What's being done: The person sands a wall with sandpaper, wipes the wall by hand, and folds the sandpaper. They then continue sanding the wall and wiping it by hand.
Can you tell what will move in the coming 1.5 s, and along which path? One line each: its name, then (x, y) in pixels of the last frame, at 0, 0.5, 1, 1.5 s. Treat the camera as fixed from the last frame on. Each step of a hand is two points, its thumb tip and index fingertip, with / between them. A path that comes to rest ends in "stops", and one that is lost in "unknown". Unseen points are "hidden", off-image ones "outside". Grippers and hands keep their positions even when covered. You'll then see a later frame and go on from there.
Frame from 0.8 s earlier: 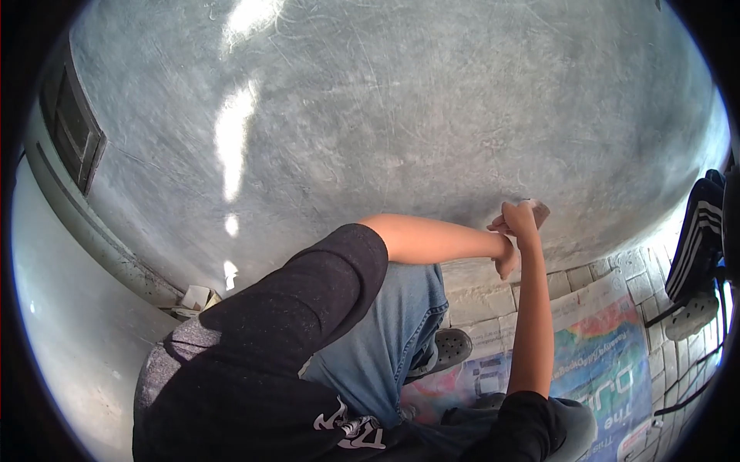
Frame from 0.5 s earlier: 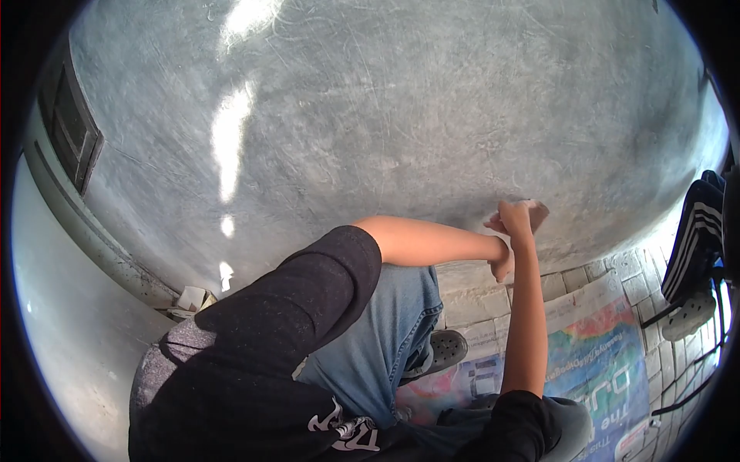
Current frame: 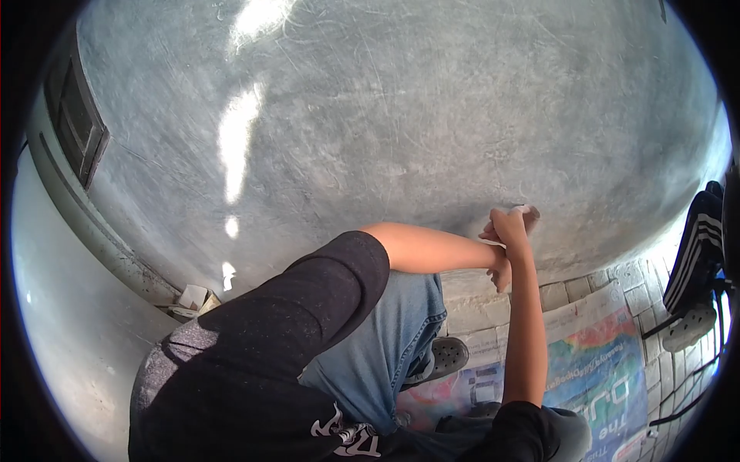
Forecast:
folded brown sandpaper: (527, 217) (540, 227) (532, 219) (526, 216)
right hand: (494, 212)/(489, 225) (504, 218)/(499, 233) (504, 218)/(514, 223) (497, 220)/(510, 220)

